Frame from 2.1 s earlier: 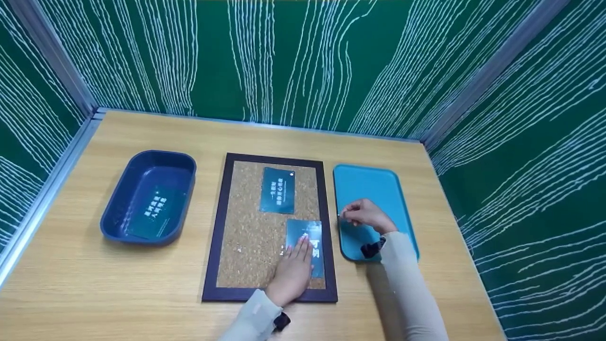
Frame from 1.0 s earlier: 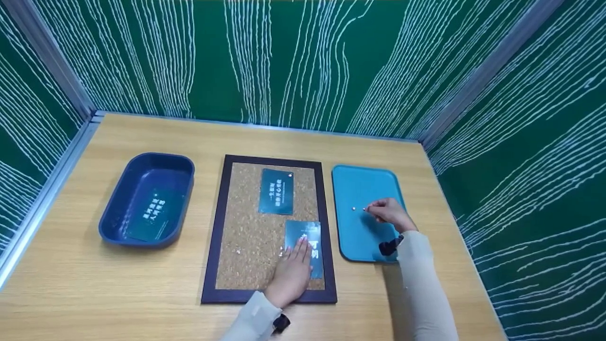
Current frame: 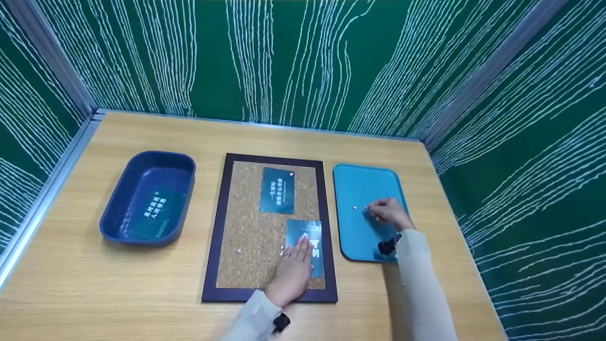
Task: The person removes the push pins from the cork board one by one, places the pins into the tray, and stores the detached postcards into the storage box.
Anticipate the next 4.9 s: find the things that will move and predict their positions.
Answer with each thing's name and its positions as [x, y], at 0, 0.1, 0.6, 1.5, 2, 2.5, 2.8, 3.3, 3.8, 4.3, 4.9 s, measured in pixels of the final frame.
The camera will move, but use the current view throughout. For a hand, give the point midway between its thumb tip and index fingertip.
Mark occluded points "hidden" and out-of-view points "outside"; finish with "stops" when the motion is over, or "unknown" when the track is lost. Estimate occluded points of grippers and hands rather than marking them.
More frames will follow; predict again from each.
right hand: [380, 207] [380, 207] [382, 207] [380, 205] [371, 204] [351, 213] [343, 216] [332, 217] [332, 217] [333, 219] [332, 232]

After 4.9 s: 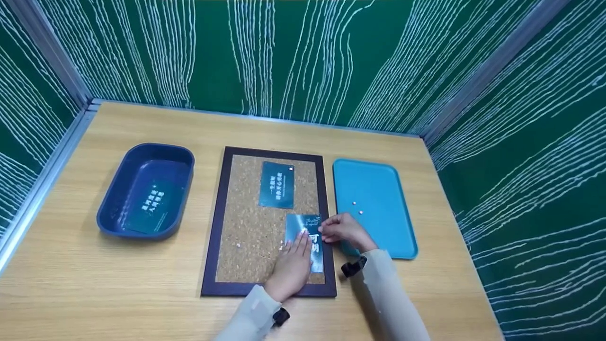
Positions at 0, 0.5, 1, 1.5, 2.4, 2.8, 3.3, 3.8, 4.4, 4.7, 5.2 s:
teal postcard with four large white characters: [304, 243] [304, 243] [303, 243] [303, 243] [304, 243] [303, 243] [303, 243] [303, 243] [303, 242] [300, 239] [282, 217]
right hand: [331, 227] [330, 232] [330, 231] [330, 231] [331, 231] [330, 231] [330, 231] [330, 232] [330, 231] [327, 226] [312, 205]

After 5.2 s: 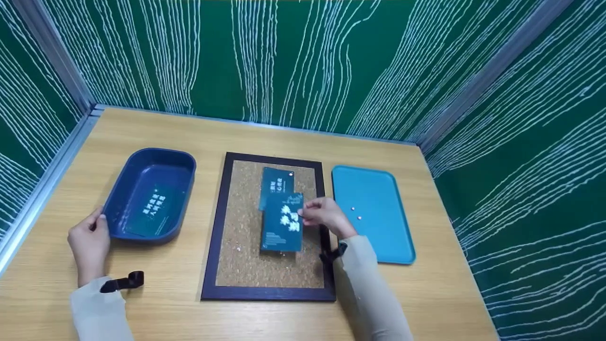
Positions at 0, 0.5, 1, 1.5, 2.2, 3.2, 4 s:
teal postcard with four large white characters: [282, 222] [254, 199] [230, 185] [205, 179] [173, 186] [159, 190] [159, 195]
right hand: [312, 210] [285, 189] [261, 175] [236, 171] [204, 177] [191, 181] [195, 188]

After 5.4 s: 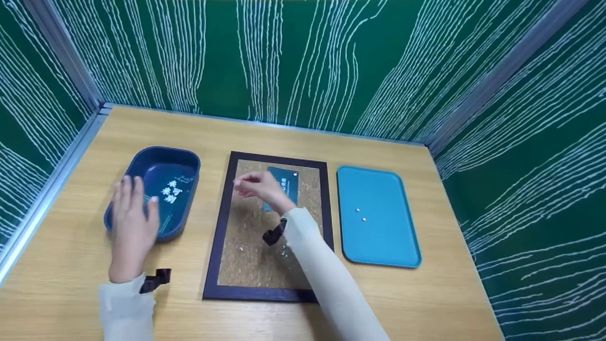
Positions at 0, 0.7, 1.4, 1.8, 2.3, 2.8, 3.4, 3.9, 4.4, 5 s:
left hand: [160, 185] [275, 193] [303, 191] [305, 191] [303, 195] [301, 197] unknown
right hand: [248, 181] [295, 171] [311, 169] [313, 171] [312, 172] stops

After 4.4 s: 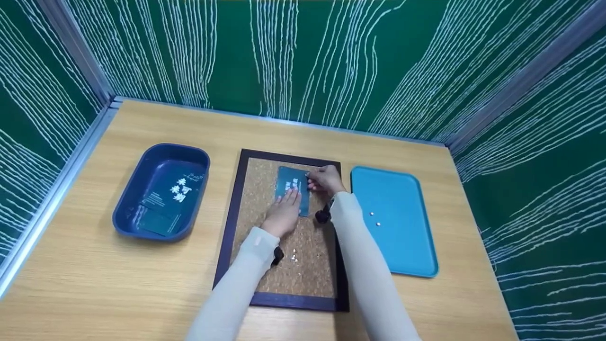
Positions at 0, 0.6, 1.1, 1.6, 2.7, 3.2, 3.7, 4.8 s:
white push pin: [307, 175] [307, 175] [306, 176] [306, 175] [305, 175] [311, 177] [330, 179] [373, 187]
right hand: [321, 174] [321, 174] [322, 174] [322, 175] [319, 175] [325, 178] [344, 179] [386, 186]

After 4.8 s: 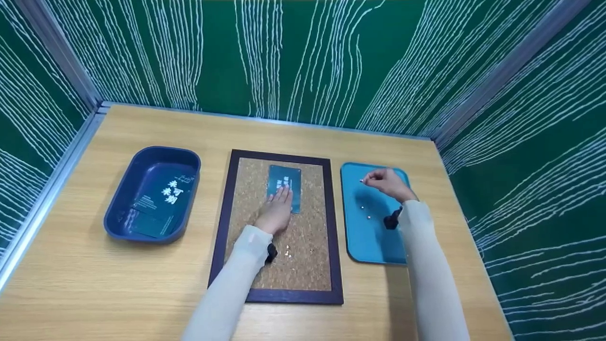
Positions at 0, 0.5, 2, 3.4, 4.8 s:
white push pin: [362, 181] [373, 185] [378, 194] hidden [382, 215]
right hand: [375, 179] [387, 185] [391, 190] [373, 176] [321, 180]

